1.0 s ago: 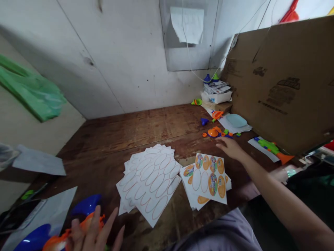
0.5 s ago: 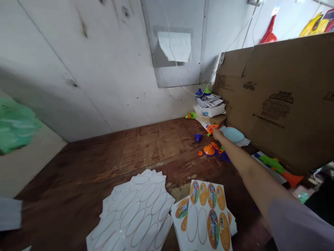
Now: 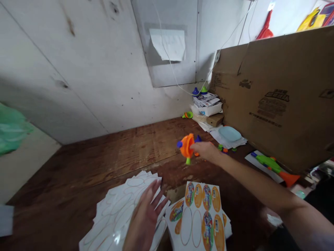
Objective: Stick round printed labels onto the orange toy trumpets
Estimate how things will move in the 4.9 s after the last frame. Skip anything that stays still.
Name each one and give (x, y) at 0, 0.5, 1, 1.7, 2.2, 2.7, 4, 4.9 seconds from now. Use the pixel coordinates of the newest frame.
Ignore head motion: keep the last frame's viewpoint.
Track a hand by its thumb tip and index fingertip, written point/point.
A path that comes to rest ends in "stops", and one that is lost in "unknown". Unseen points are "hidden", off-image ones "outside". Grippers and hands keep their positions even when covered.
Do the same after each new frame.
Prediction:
orange toy trumpet body with green mouthpiece: (194, 144) (150, 192) (128, 219) (136, 238) (197, 177) (240, 151) hidden hidden
orange oval cover piece: hidden hidden hidden (176, 206) (200, 168) hidden hidden hidden
left hand: (153, 187)/(158, 183) (150, 203)/(153, 175) (146, 217)/(142, 192) (156, 239)/(143, 203) (169, 225)/(159, 195) (153, 243)/(154, 229) outside unknown

